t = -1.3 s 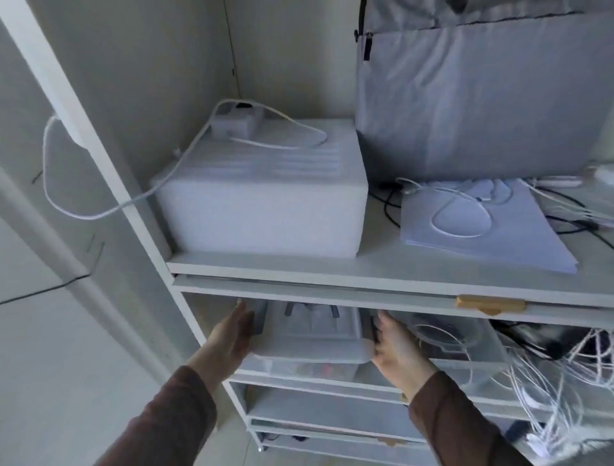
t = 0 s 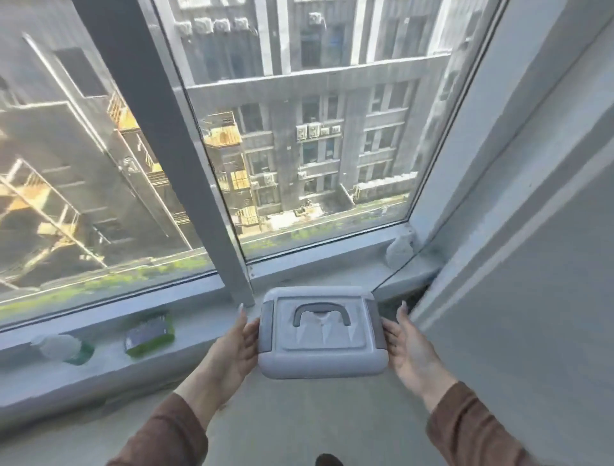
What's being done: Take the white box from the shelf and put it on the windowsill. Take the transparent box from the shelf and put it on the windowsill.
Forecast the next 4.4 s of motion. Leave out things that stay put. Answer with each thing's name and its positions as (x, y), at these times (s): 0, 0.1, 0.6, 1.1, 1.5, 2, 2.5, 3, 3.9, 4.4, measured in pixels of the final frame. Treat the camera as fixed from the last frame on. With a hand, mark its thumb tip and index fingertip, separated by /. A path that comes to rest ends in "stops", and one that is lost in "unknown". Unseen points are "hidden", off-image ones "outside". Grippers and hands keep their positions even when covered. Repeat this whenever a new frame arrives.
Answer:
white box with gray handle: (322, 331) (310, 306) (290, 281) (293, 279) hidden hidden hidden hidden hidden hidden
transparent box of cables: hidden hidden hidden hidden hidden hidden hidden hidden (348, 305) (292, 266)
left hand: (246, 309)/(269, 322) (245, 291)/(265, 302) (251, 274)/(258, 282) (252, 270)/(253, 279) (394, 303)/(391, 291) unknown
right hand: (398, 307)/(370, 320) (369, 284)/(349, 297) (330, 255)/(316, 269) (346, 248)/(333, 262) outside/(525, 303) unknown

